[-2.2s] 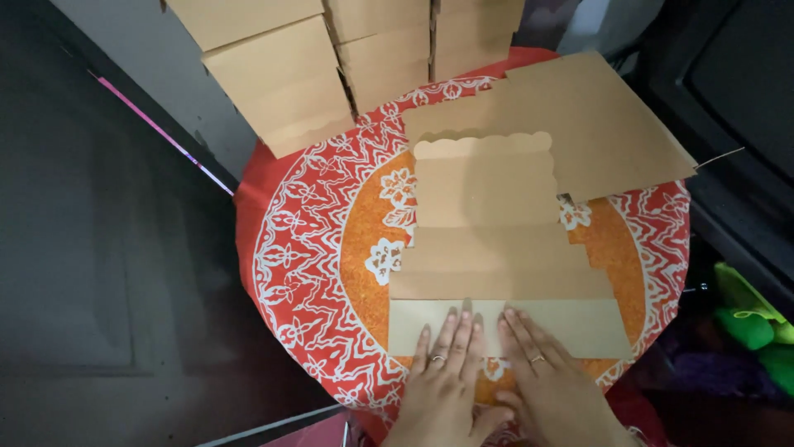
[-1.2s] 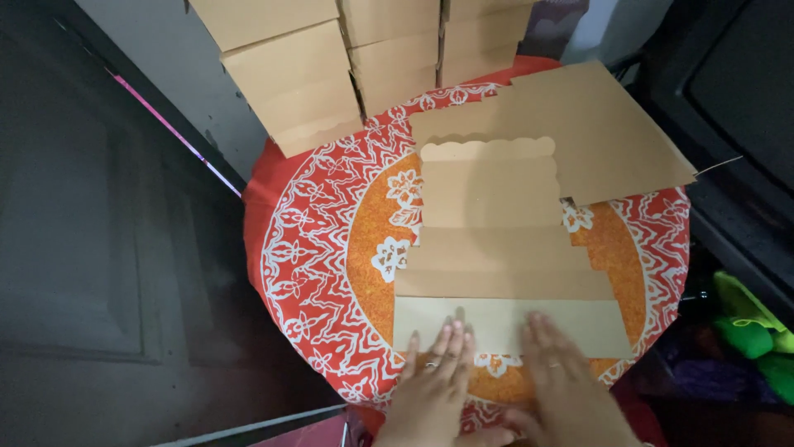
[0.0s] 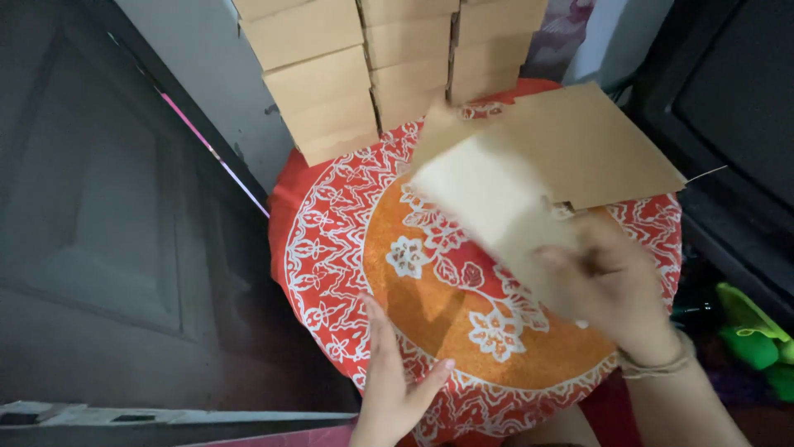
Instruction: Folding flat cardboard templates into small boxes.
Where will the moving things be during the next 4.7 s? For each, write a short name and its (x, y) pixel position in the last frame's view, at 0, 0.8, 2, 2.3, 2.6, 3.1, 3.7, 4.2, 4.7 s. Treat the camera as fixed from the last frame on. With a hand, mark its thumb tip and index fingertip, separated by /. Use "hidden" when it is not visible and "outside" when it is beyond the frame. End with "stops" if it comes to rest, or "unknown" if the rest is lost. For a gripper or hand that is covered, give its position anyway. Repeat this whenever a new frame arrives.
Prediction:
scalloped cardboard box template: (502, 211) (488, 275) (487, 249) (489, 251) (487, 245) (489, 245) (488, 258) (500, 303) (479, 262)
left hand: (450, 364)/(373, 304) (424, 326)/(414, 279) (467, 333)/(478, 292) (533, 386)/(502, 306) (525, 387)/(482, 298) (536, 393)/(490, 298) (462, 364)/(430, 302) (454, 323)/(473, 319) (415, 296)/(424, 276)
right hand: (540, 257)/(552, 238) (541, 399)/(539, 360) (519, 322)/(544, 300) (511, 324)/(491, 289) (524, 343)/(525, 286) (496, 355)/(492, 298) (533, 348)/(537, 287) (577, 390)/(591, 388) (526, 235)/(535, 190)

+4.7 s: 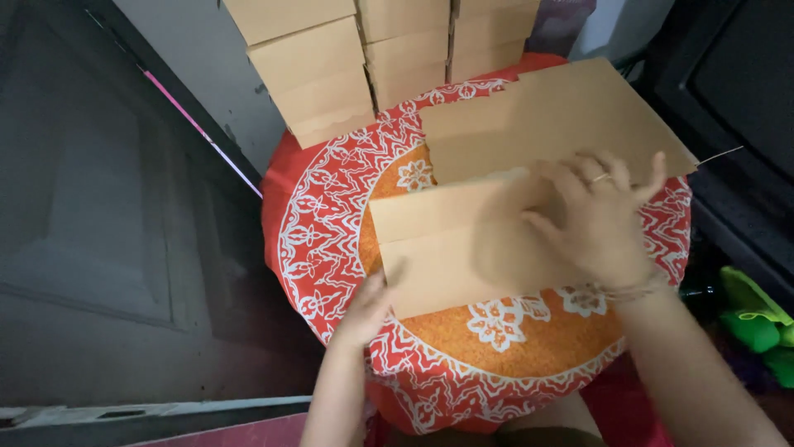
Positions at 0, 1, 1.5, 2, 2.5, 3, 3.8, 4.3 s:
scalloped cardboard box template: (478, 246) (483, 240) (488, 242) (496, 242) (492, 265) (506, 242) (506, 268) (487, 247)
left hand: (410, 281)/(420, 260) (470, 331)/(425, 274) (472, 336)/(428, 276) (440, 315)/(383, 265) (522, 374)/(508, 368) (529, 401)/(522, 348) (459, 389)/(466, 330) (449, 303)/(421, 325)
right hand: (527, 218)/(538, 170) (539, 322)/(561, 260) (468, 343)/(456, 286) (444, 334)/(440, 280) (522, 354)/(541, 295) (595, 267)/(602, 272) (585, 300)/(572, 255) (654, 414)/(578, 301)

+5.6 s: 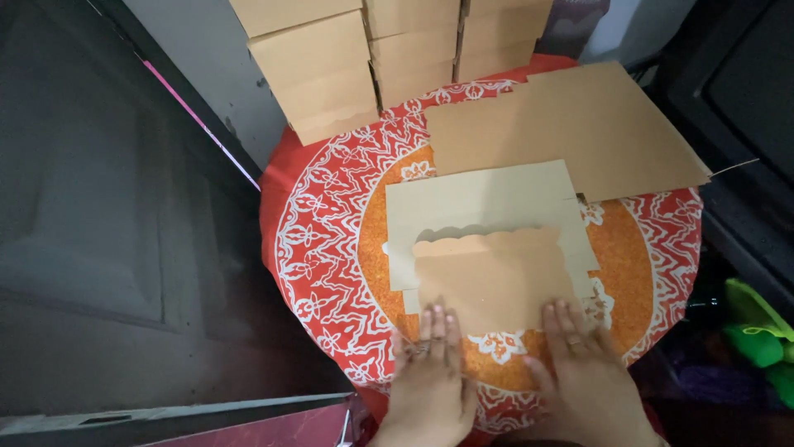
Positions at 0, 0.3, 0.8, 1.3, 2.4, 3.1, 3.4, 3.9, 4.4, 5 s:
scalloped cardboard box template: (491, 255) (490, 254) (490, 252) (489, 249) (457, 238) (460, 232) (460, 227) (459, 228) stops
left hand: (470, 379)/(451, 313) (496, 383)/(491, 315) (474, 379)/(452, 319) (443, 289)/(412, 230) (440, 355)/(428, 350) (465, 362)/(484, 327) (485, 385)/(487, 325) (467, 385)/(450, 332) stops
right hand: (527, 361)/(548, 307) (498, 365)/(491, 316) (514, 358)/(529, 310) (545, 276)/(572, 213) (556, 324)/(557, 309) (526, 315)/(533, 311) (493, 365)/(491, 323) (519, 361)/(548, 305) (518, 368)/(546, 310) (501, 371)/(531, 312)

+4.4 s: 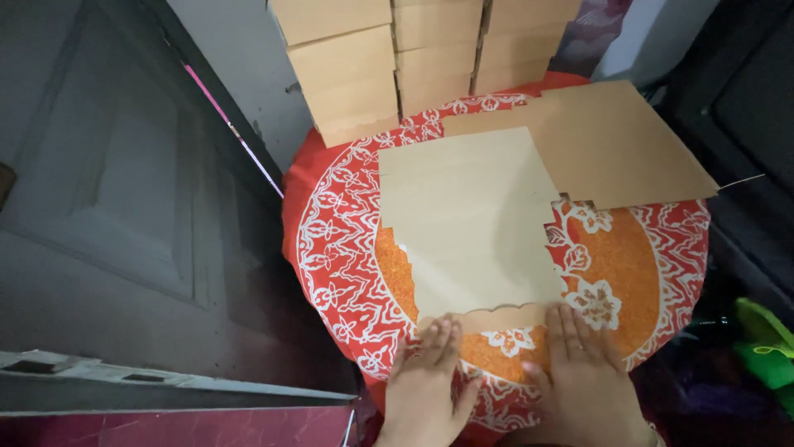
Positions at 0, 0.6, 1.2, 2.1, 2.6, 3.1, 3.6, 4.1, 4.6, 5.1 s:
scalloped cardboard box template: (471, 230) (467, 229) (468, 227) (476, 276) (496, 317) (540, 260) (523, 261) (537, 262) (537, 255) (541, 253)
left hand: (478, 379)/(457, 323) (481, 376)/(458, 320) (492, 321)/(467, 261) (444, 366)/(436, 333) (371, 332)/(383, 303) (373, 340)/(391, 323) (447, 340)/(456, 333) (434, 324)/(427, 306) (472, 350)/(455, 295) (492, 392)/(474, 301)
right hand: (526, 363)/(554, 307) (510, 364)/(540, 308) (484, 302)/(471, 259) (558, 376)/(557, 377) (663, 386)/(673, 391) (718, 296)/(714, 255) (597, 321)/(601, 272) (509, 393)/(502, 326) (506, 324)/(523, 326) (480, 341)/(478, 300)

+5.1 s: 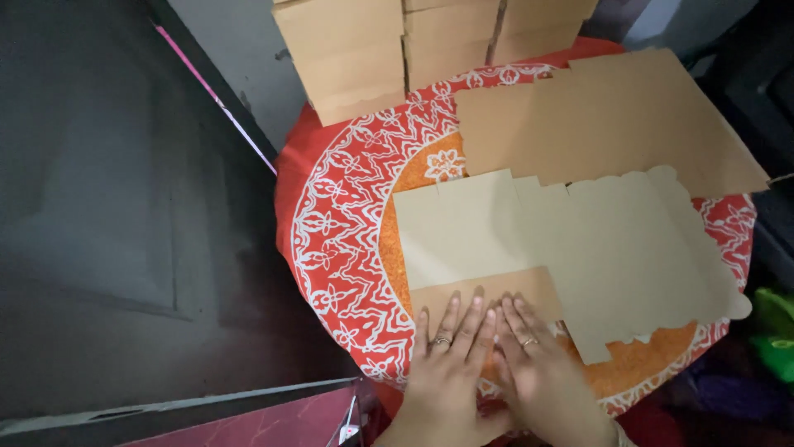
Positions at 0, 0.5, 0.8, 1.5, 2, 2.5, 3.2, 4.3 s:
left hand: (511, 412)/(493, 312) (491, 415)/(479, 312) (511, 409)/(488, 309) (493, 434)/(475, 324) (498, 440)/(460, 334) (454, 258)/(418, 202) (468, 229)/(441, 241) (497, 308)/(439, 242)
right hand: (496, 352)/(495, 307) (480, 383)/(517, 313) (484, 390)/(496, 306) (469, 404)/(498, 319) (461, 412)/(452, 310) (462, 362)/(450, 295) (449, 318)/(474, 250) (461, 347)/(479, 280)

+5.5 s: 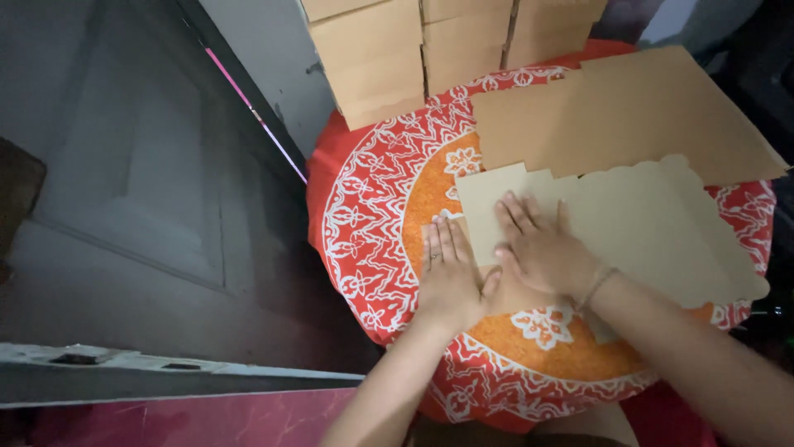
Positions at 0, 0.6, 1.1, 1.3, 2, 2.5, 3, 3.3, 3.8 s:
left hand: (500, 274)/(453, 224) (500, 276)/(452, 225) (499, 282)/(476, 224) (497, 281)/(475, 223) (500, 282)/(473, 223) (499, 287)/(457, 228) (510, 285)/(465, 228) stops
right hand: (498, 251)/(497, 207) (494, 222)/(504, 213) (487, 258)/(483, 226) (487, 257)/(482, 216) (487, 263)/(490, 218) (480, 260)/(481, 220) (482, 261)/(473, 220) (482, 263)/(465, 216) (493, 259)/(506, 205)

